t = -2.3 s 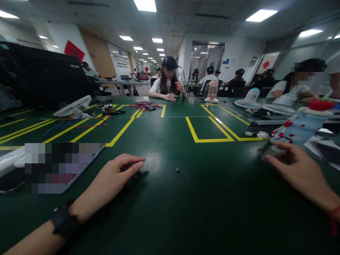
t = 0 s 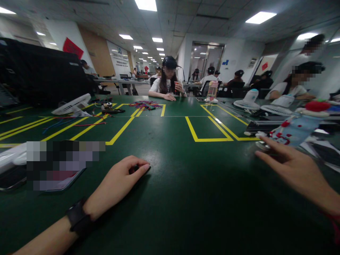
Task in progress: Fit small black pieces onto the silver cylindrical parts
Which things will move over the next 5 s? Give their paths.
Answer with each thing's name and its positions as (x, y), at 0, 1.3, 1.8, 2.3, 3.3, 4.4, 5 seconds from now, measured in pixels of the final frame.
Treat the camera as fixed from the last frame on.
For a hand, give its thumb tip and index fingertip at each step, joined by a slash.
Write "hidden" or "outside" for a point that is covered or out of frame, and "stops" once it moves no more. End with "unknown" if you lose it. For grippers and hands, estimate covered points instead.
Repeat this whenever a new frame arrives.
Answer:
silver cylindrical motor: (260, 149) (192, 159) (275, 157) (275, 156) hidden (182, 163) (194, 157)
small black piece: (179, 168) (179, 168) (179, 168) hidden hidden (182, 156) (178, 169)
left hand: (150, 165)/(151, 166) (175, 162)/(176, 158) (142, 162)/(143, 161) (143, 164)/(144, 164) (147, 169)/(149, 168) (180, 151)/(182, 154) (171, 163)/(174, 159)
right hand: (259, 154)/(261, 138) (190, 167)/(187, 150) (266, 158)/(279, 146) (184, 162)/(183, 165) unknown

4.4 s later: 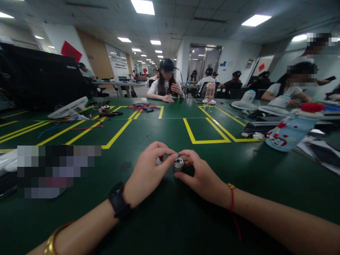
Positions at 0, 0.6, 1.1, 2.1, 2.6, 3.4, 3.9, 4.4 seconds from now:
silver cylindrical motor: (178, 166) (190, 160) (277, 159) (274, 160) (274, 160) (178, 167) (184, 167) (254, 157)
small black piece: (178, 159) (174, 172) (174, 172) hidden hidden (179, 161) (177, 171) (176, 172)
left hand: (176, 155)/(178, 158) (168, 166)/(170, 162) (143, 162)/(144, 163) (144, 164)/(145, 165) (145, 167)/(146, 168) (171, 162)/(174, 159) (175, 171)/(178, 170) (141, 169)/(143, 163)
right hand: (180, 175)/(179, 155) (190, 168)/(187, 150) (265, 159)/(279, 144) (282, 153)/(286, 154) (280, 156)/(284, 148) (179, 179)/(180, 150) (184, 175)/(180, 156) (248, 160)/(252, 147)

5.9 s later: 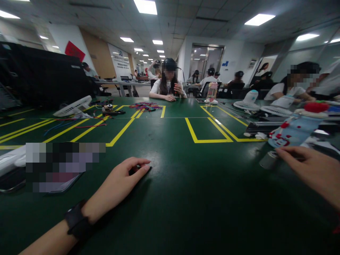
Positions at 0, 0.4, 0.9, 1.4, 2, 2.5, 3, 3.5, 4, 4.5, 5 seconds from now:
silver cylindrical motor: (269, 159) (269, 159) (195, 165) (184, 166) (189, 165) (277, 160) (275, 161) (275, 161) (275, 161) (260, 152) (183, 165)
small black piece: hidden hidden hidden hidden (178, 172) (178, 174) hidden hidden hidden hidden (184, 158)
left hand: (150, 166)/(151, 163) (149, 167)/(151, 163) (150, 167)/(152, 164) (183, 160)/(186, 160) (178, 173)/(181, 169) (146, 164)/(148, 163) (150, 167)/(151, 167) (151, 168)/(153, 168) (150, 169)/(152, 169) (152, 170)/(154, 169) (159, 166)/(159, 164)
right hand: (279, 153)/(280, 154) (279, 156)/(277, 148) (198, 167)/(193, 153) (184, 176)/(185, 154) (190, 173)/(186, 155) (267, 161)/(279, 149) (190, 164)/(187, 166) (281, 152)/(285, 156) (280, 152)/(286, 156) (260, 156)/(262, 146) (183, 175)/(182, 149)

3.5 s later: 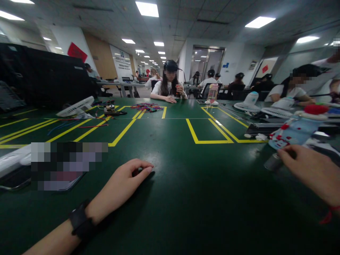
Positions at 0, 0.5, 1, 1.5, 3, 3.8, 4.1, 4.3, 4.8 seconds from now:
silver cylindrical motor: (274, 161) (274, 161) (260, 153) (184, 165) (279, 161) stops
small black piece: hidden hidden hidden (185, 158) (182, 172) hidden hidden hidden hidden
left hand: (153, 168)/(154, 168) (152, 169)/(154, 168) (153, 169)/(155, 169) (161, 165)/(161, 164) (154, 164)/(154, 165) (155, 168)/(156, 167) stops
right hand: (280, 153)/(285, 158) (280, 153)/(286, 157) (260, 157)/(262, 147) (185, 175)/(183, 149) (269, 162)/(282, 148) (273, 149)/(277, 149) (283, 152)/(287, 153) (284, 153)/(289, 155) (280, 158)/(286, 148)

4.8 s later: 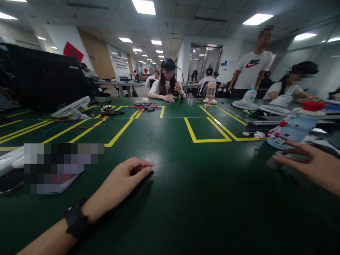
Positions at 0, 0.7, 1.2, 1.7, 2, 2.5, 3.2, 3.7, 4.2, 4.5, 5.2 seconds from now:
silver cylindrical motor: (277, 160) (182, 166) (185, 164) (186, 166) (237, 156) (263, 158) (263, 158) (263, 158) (221, 155) (182, 167) (188, 167)
small black piece: hidden (183, 159) (180, 165) (177, 170) (176, 172) (176, 172) hidden hidden hidden (184, 159) (177, 171)
left hand: (151, 168)/(153, 167) (163, 164)/(164, 160) (185, 159)/(187, 158) (177, 172)/(179, 169) (151, 164)/(152, 160) (152, 166)/(152, 166) (155, 168)/(156, 169) (154, 169)/(155, 169) (155, 170)/(156, 171) (158, 167)/(160, 164) (174, 173)/(178, 171)
right hand: (278, 155)/(284, 146) (180, 175)/(181, 145) (182, 174)/(183, 152) (186, 176)/(183, 157) (232, 158)/(236, 145) (200, 170)/(194, 155) (274, 150)/(273, 150) (269, 151)/(268, 149) (223, 157)/(220, 142) (181, 176)/(178, 151) (188, 177)/(183, 156)

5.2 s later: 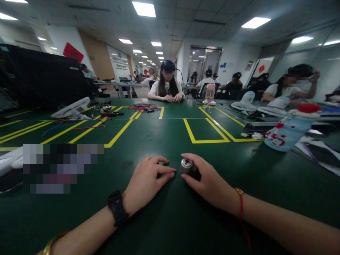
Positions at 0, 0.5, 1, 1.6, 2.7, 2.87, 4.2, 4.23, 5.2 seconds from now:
silver cylindrical motor: (186, 167) (235, 158) (249, 157) (268, 156) (271, 157) (271, 157) (271, 157) (271, 157) (180, 170)
small black piece: (175, 171) (173, 174) (173, 174) (173, 174) hidden hidden hidden hidden (181, 163)
left hand: (173, 173)/(177, 171) (150, 168)/(153, 165) (150, 170)/(153, 167) (151, 171)/(154, 169) (154, 170)/(156, 171) (152, 169)/(155, 169) (153, 171)/(155, 172) (153, 171)/(155, 172) (157, 169)/(160, 167)
right hand: (186, 177)/(182, 156) (230, 161)/(233, 147) (242, 158)/(248, 148) (258, 157)/(267, 149) (171, 176)/(170, 171) (185, 163)/(181, 164) (275, 148)/(277, 149) (275, 148)/(275, 149) (179, 176)/(176, 157)

